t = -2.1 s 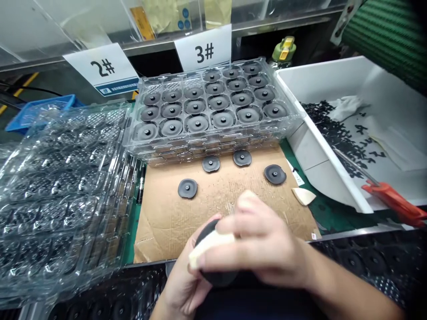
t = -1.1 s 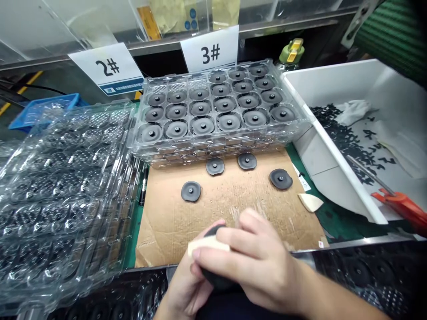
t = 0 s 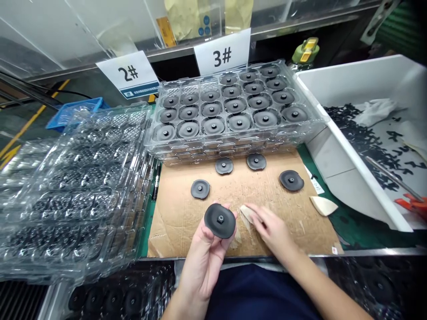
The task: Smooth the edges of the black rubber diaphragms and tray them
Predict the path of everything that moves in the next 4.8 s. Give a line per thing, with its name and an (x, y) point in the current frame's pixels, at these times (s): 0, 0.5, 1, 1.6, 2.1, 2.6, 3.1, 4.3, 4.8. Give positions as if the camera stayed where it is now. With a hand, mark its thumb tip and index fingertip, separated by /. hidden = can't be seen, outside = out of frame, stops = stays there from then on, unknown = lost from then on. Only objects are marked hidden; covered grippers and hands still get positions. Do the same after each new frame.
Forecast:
black rubber diaphragm: (220, 220) (223, 225) (219, 225) (211, 233) (209, 225) (214, 223) hidden (231, 251) (218, 248)
cream wedge-shaped sponge: (249, 214) (229, 236) (204, 228) (232, 230) (225, 248) (250, 216) (198, 223) (261, 211) outside
left hand: (207, 222)/(209, 201) (224, 231)/(220, 204) (210, 244)/(214, 211) (201, 243)/(202, 206) (198, 238)/(197, 205) (202, 234)/(198, 201) unknown
right hand: (256, 210)/(248, 202) (234, 243)/(214, 227) (232, 248)/(209, 229) (249, 251)/(229, 234) (242, 242)/(224, 230) (252, 220)/(241, 210) (226, 245)/(204, 226) (263, 219)/(252, 204) (275, 319)/(250, 305)

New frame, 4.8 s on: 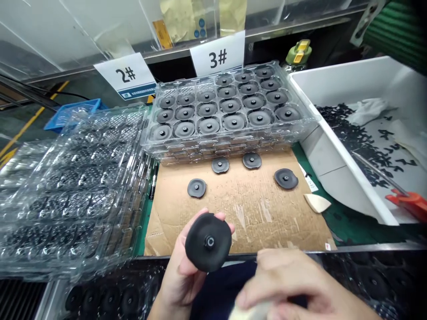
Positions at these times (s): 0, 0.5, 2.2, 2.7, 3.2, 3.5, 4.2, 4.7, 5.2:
black rubber diaphragm: (209, 242) (222, 237) (220, 254) (215, 243) (210, 233) (200, 229) (219, 252) (216, 246) (210, 243)
cream wedge-shaped sponge: (249, 310) (217, 211) (220, 229) (184, 248) (238, 209) (204, 241) (210, 221) (246, 206) (194, 237)
left hand: (187, 267)/(204, 215) (208, 251)/(210, 213) (193, 233)/(208, 212) unknown
right hand: (260, 309)/(238, 295) (243, 240)/(225, 218) (224, 241)/(201, 240) (219, 239)/(194, 244) (238, 217)/(227, 205) (203, 245)/(184, 232) (222, 242)/(196, 240) (250, 203)/(243, 194) (226, 238)/(204, 237)

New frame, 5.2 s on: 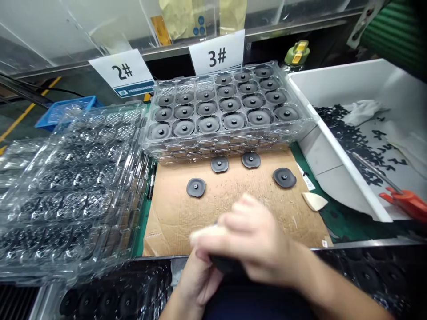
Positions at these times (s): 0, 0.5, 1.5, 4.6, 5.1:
black rubber diaphragm: (202, 243) (197, 246) (210, 252) (194, 83) (194, 83)
cream wedge-shaped sponge: (198, 237) (238, 209) (232, 206) stops
right hand: (231, 238)/(208, 236) (242, 211)/(232, 202) (230, 256)/(223, 244) (200, 196)/(204, 200) outside

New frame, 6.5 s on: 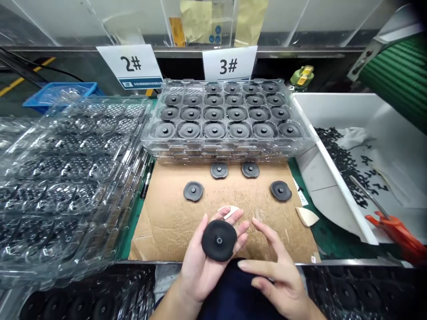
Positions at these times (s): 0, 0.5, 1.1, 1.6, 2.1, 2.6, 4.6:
cream wedge-shaped sponge: (230, 212) (230, 212) (230, 212) (230, 212) (230, 212) (220, 219) (220, 262)
black rubber diaphragm: (219, 240) (207, 242) (202, 236) (213, 235) (210, 239) (191, 236) (226, 291)
left hand: (211, 217)/(229, 209) (195, 221)/(213, 212) (191, 218)/(205, 213) (195, 227)/(215, 217) (201, 242)/(217, 218) (179, 241)/(185, 217) (222, 255)/(238, 267)
right hand: (254, 276)/(241, 263) (219, 266)/(213, 234) (228, 251)/(221, 238) (220, 251)/(225, 210) (222, 259)/(224, 211) (224, 219)/(218, 207) (231, 279)/(209, 291)

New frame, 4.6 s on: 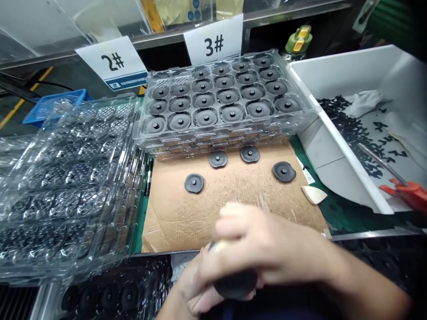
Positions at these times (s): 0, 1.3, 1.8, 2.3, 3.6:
cream wedge-shaped sponge: (218, 247) (171, 258) (225, 202) (191, 231) (186, 224)
black rubber diaphragm: (234, 274) hidden (195, 224) (203, 219) (200, 222)
right hand: (230, 262)/(208, 275) (216, 253)/(183, 261) (231, 205)/(218, 199) (204, 240)/(183, 222) (209, 241)/(189, 223)

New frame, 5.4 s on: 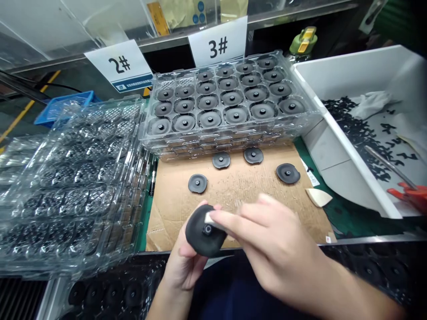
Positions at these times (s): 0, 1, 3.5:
cream wedge-shaped sponge: (213, 219) (182, 237) (208, 253)
right hand: (237, 236)/(207, 224) (215, 248)/(190, 232) (212, 252)/(190, 239)

